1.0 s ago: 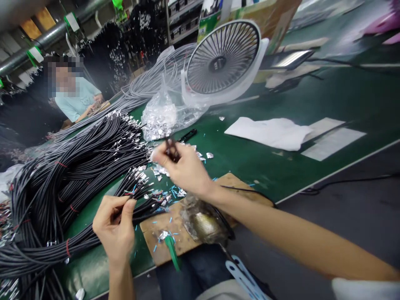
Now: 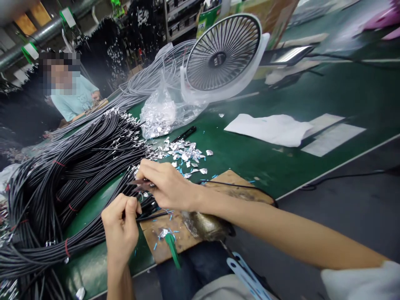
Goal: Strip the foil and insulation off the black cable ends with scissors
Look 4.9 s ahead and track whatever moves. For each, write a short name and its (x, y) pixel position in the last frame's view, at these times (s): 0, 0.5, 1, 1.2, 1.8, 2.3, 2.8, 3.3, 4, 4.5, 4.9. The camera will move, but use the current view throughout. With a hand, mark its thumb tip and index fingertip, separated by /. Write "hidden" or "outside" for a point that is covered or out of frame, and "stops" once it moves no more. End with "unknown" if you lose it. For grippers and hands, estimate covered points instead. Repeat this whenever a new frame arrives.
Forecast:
small dark scissors: (143, 184) (156, 174) (153, 181) (154, 183) (156, 190) (154, 185) (152, 192) (153, 186) (154, 187) (154, 171) (157, 167)
black cable with exposed colored wires: (130, 204) (124, 199) (129, 199) (129, 199) (129, 199) (128, 199) (131, 200) (130, 202) (131, 203) (135, 202) (138, 202)
left hand: (131, 197)/(138, 217) (126, 196)/(133, 206) (133, 198)/(138, 205) (132, 197)/(138, 207) (131, 197)/(136, 207) (131, 197)/(133, 202) (133, 197)/(137, 202) (132, 196)/(134, 202) (133, 197)/(136, 202) (137, 200)/(140, 204) (139, 200)/(140, 208)
right hand: (141, 181)/(143, 188) (135, 179)/(137, 186) (141, 185)/(139, 190) (141, 186)/(138, 192) (142, 186)/(139, 195) (137, 186)/(141, 198) (140, 193)/(139, 192) (141, 191)/(137, 195) (142, 190)/(138, 196) (140, 186)/(149, 193) (143, 187)/(139, 184)

